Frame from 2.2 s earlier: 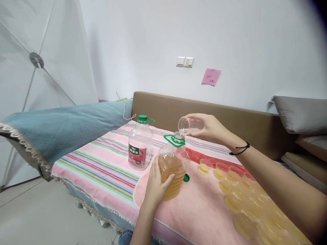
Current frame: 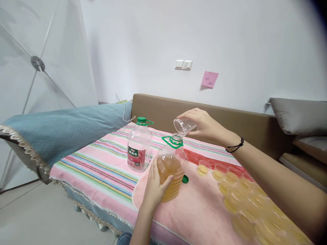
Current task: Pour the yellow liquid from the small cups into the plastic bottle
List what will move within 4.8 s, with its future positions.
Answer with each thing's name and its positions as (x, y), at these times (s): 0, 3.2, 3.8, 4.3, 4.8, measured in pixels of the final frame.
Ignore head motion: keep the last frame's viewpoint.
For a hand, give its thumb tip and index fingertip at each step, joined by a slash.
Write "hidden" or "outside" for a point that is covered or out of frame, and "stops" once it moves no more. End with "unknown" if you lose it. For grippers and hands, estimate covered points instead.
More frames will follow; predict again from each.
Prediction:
small clear plastic cup: (185, 125) outside hidden hidden hidden
small clear plastic cup: (203, 169) (203, 169) (204, 166) (204, 155) (200, 133)

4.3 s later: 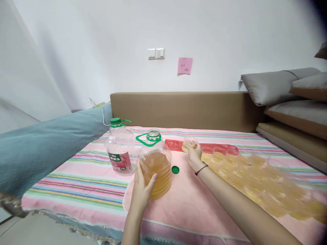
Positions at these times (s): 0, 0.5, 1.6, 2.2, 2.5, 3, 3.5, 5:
small clear plastic cup: (190, 144) (172, 125) (163, 126) (163, 124) (162, 124) (162, 123) (161, 121) (154, 122)
right hand: (184, 143)/(191, 139) (171, 127)/(174, 120) (165, 134)/(165, 121) (166, 133)/(164, 119) (165, 132)/(163, 119) (166, 130)/(161, 120) (163, 128)/(158, 117) (157, 123)/(146, 119)

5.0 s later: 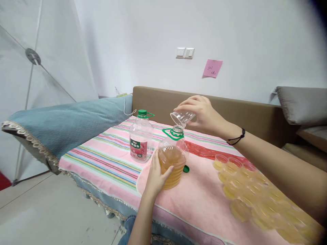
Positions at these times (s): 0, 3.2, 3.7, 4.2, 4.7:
small clear plastic cup: (183, 117) outside stops
right hand: (184, 118)/(175, 114) outside outside outside (254, 218)/(253, 210)

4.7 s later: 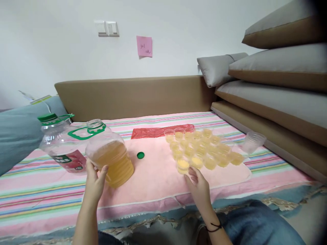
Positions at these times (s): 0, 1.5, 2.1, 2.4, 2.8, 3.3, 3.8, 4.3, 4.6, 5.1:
small clear plastic cup: (183, 165) (131, 138) (108, 121) (109, 119) (108, 118) (108, 118) (110, 116) (109, 115) (107, 114) (98, 114)
left hand: (107, 163)/(98, 154) (108, 168)/(93, 157) (108, 171)/(92, 160) unknown
right hand: (187, 174)/(189, 168) (125, 149)/(131, 129) (106, 130)/(109, 116) (108, 127)/(108, 114) (109, 126)/(106, 113) (110, 125)/(105, 113) (115, 123)/(107, 112) (116, 121)/(103, 111) (113, 120)/(101, 110) (105, 117)/(88, 110)

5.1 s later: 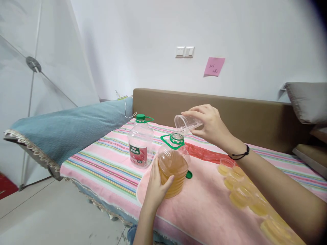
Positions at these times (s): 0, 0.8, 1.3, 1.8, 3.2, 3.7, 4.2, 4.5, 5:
small clear plastic cup: (188, 122) (180, 122) (179, 122) (181, 122) outside outside outside stops
small clear plastic cup: hidden hidden hidden hidden (279, 220) (279, 220) (279, 220) (279, 220) (282, 232)
right hand: (191, 126)/(181, 117) (189, 120)/(170, 120) (187, 120)/(168, 122) (192, 119)/(172, 119) outside unknown

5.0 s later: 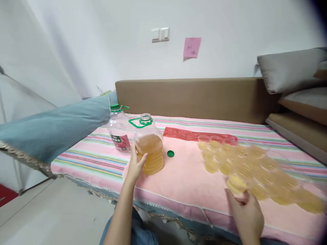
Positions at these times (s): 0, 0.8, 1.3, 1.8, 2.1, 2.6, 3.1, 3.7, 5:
small clear plastic cup: (237, 184) (229, 182) (194, 138) (159, 114) (156, 112) (157, 111) (157, 110) (157, 109) (149, 108)
right hand: (228, 185)/(244, 187) (221, 178)/(231, 175) (186, 139)/(194, 128) (152, 120)/(156, 106) (151, 120)/(152, 105) (154, 119)/(152, 105) (156, 117)/(151, 105) (157, 116)/(150, 103) (152, 108)/(138, 104)

